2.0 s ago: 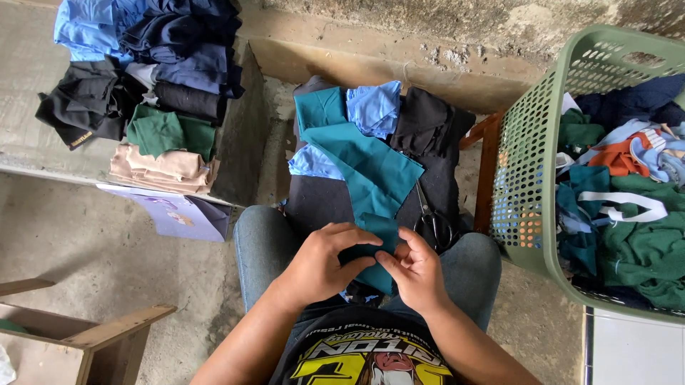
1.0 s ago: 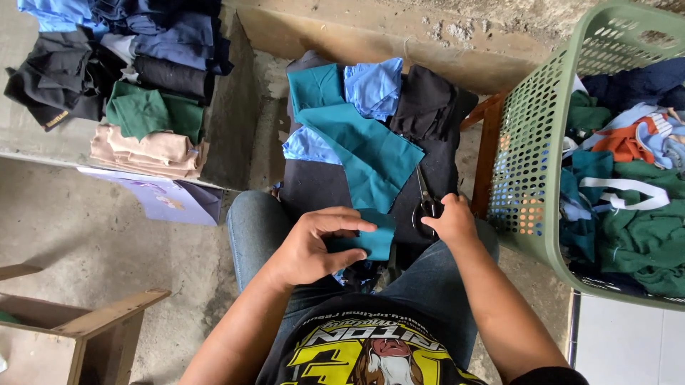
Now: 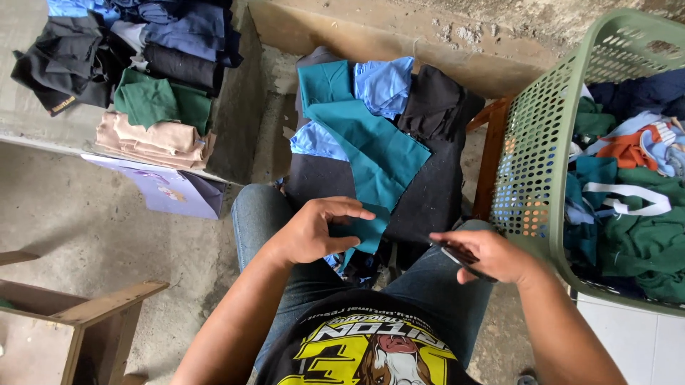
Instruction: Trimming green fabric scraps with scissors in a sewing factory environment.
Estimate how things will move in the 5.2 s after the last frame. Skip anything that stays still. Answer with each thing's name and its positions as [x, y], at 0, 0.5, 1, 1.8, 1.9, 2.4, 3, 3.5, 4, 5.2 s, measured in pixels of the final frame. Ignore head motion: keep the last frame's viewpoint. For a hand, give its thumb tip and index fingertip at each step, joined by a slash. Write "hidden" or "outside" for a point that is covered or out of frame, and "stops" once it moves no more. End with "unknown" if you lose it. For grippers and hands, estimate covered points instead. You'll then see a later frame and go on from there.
black-handled scissors: [458, 258] [434, 262] [436, 275] [419, 279] [418, 281] [434, 207] [449, 204] stops
small teal fabric piece: [364, 231] [373, 236] [374, 244] [373, 248] [372, 247] [355, 257] [359, 265] [369, 248] [373, 226] [374, 199]
left hand: [360, 242]/[374, 216] [369, 249]/[386, 221] [368, 253]/[387, 226] [361, 261]/[385, 230] [359, 261]/[383, 228] [341, 274]/[368, 233] [353, 275]/[382, 242] [364, 248]/[384, 206] [330, 203]/[331, 168] [339, 208]/[340, 168]
right hand: [452, 281]/[433, 235] [436, 293]/[411, 247] [444, 303]/[406, 254] [416, 303]/[405, 265] [418, 306]/[404, 266] [416, 222]/[437, 200] [368, 245]/[364, 237] [357, 288]/[350, 229] [389, 206]/[384, 213] [408, 205]/[412, 170]

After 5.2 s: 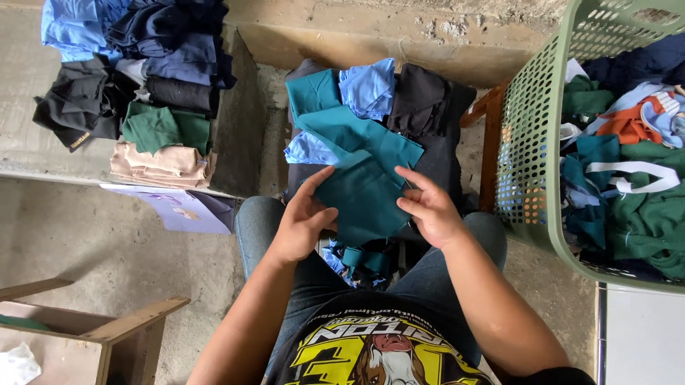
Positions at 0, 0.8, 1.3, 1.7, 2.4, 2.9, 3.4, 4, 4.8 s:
black-handled scissors: [419, 196] [419, 196] [419, 196] [419, 196] [419, 196] [419, 196] [412, 198] [406, 259] [348, 279]
left hand: [329, 211]/[326, 172] [346, 224]/[333, 175] [351, 229]/[342, 186] [356, 231]/[348, 192] [360, 237]/[358, 199] [355, 240]/[353, 195] [356, 247]/[356, 195] [347, 232]/[342, 181] [347, 237]/[348, 188]
right hand: [396, 202]/[397, 167] [390, 201]/[396, 177] [400, 190]/[403, 166] [403, 190]/[403, 172] [400, 193]/[401, 177] [407, 190]/[418, 188] [415, 218]/[434, 200] [430, 274]/[407, 245] [407, 292]/[356, 248]

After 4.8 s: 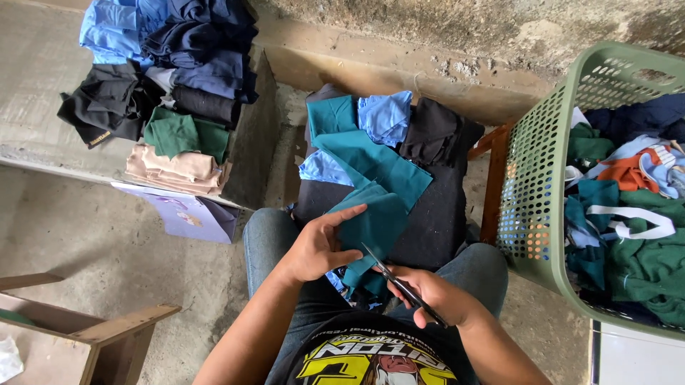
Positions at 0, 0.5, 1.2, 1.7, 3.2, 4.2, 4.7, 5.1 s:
black-handled scissors: [402, 287] [401, 289] [403, 293] [402, 289] [392, 284] [427, 226] hidden hidden
small teal fabric piece: [372, 221] [371, 223] [368, 223] [367, 220] [375, 225] [384, 224] [399, 246] [432, 238]
left hand: [363, 254]/[367, 208] [361, 262]/[367, 209] [362, 263]/[369, 208] [359, 262]/[367, 205] [365, 271]/[374, 214] [362, 277]/[373, 214] [368, 261]/[392, 242] [338, 242]/[341, 253]
right hand: [422, 313]/[369, 267] [406, 311]/[374, 283] [397, 268]/[379, 283] [411, 320]/[379, 290] [388, 299]/[373, 279] [416, 235]/[432, 213] [416, 227]/[412, 200] [446, 217]/[441, 189]

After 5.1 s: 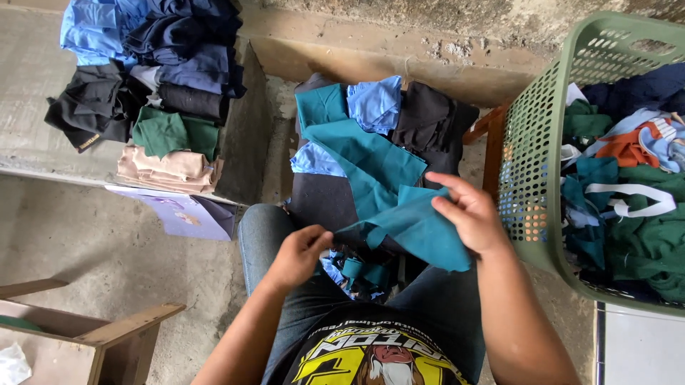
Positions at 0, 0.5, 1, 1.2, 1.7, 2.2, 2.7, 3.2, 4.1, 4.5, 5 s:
black-handled scissors: hidden hidden hidden [417, 201] [417, 201] [417, 201] [417, 201] [417, 201] [417, 201] [420, 210] [423, 218]
small teal fabric piece: [424, 227] [456, 222] [413, 249] [398, 257] [386, 236] [379, 267] [388, 259] [393, 260] [401, 269] [386, 270] [387, 271]
left hand: [329, 235]/[333, 246] [270, 222]/[266, 231] [352, 231]/[367, 263] [362, 213]/[395, 232] [379, 238]/[378, 237] [379, 248]/[369, 258] [374, 238]/[378, 242] [380, 245]/[378, 228] [384, 246]/[389, 231] [385, 256]/[389, 234] [383, 260]/[387, 238]
right hand: [436, 204]/[430, 176] [479, 197]/[474, 173] [415, 225]/[404, 204] [411, 239]/[400, 222] [412, 239]/[429, 193] [386, 238]/[386, 231] [390, 228]/[389, 225] [398, 226]/[393, 224] [403, 240]/[399, 223] [413, 223]/[425, 216] [423, 232]/[437, 211]

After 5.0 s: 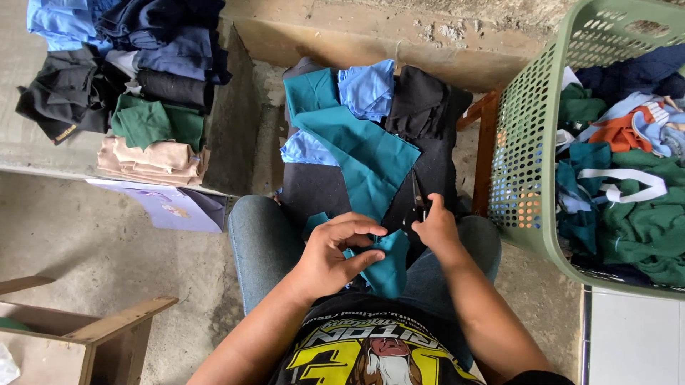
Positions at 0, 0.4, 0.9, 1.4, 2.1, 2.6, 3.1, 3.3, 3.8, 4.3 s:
black-handled scissors: [420, 206] [479, 244] [441, 255] [433, 257] [429, 259] [442, 228] [430, 200] stops
small teal fabric piece: [385, 263] [364, 277] [358, 280] [354, 281] [356, 282] [352, 282] [330, 291] [315, 295] [318, 262] [354, 215]
left hand: [381, 252]/[386, 229] [376, 262]/[387, 239] [368, 264]/[386, 242] [367, 263]/[387, 237] [367, 261]/[389, 233] [354, 261]/[371, 215] [314, 282]/[332, 220] [304, 282]/[319, 220] [296, 251]/[289, 197] [321, 203]/[301, 174]
right hand: [418, 220]/[432, 198] [473, 271]/[446, 226] [462, 306]/[411, 238] [446, 303]/[409, 240] [427, 289]/[409, 247] [428, 245]/[430, 217] [418, 213]/[441, 199] [388, 218]/[389, 196] [341, 254]/[352, 247] [353, 220]/[351, 222]

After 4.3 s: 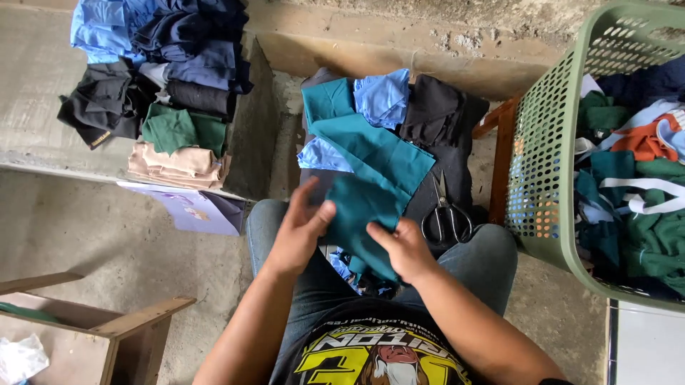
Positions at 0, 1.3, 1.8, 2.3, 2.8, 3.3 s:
small teal fabric piece: [364, 221] [373, 231] [365, 229] [369, 240] [369, 246] [369, 234]
left hand: [332, 210]/[314, 182] [353, 236]/[353, 224] [363, 231]/[358, 217] [357, 234]/[365, 219] [328, 236]/[361, 234] [357, 231]/[354, 205]
right hand: [363, 227]/[362, 229] [391, 233]/[388, 226] [378, 225]/[372, 211] [385, 238]/[378, 221] [408, 243]/[382, 239] [374, 237]/[374, 219]

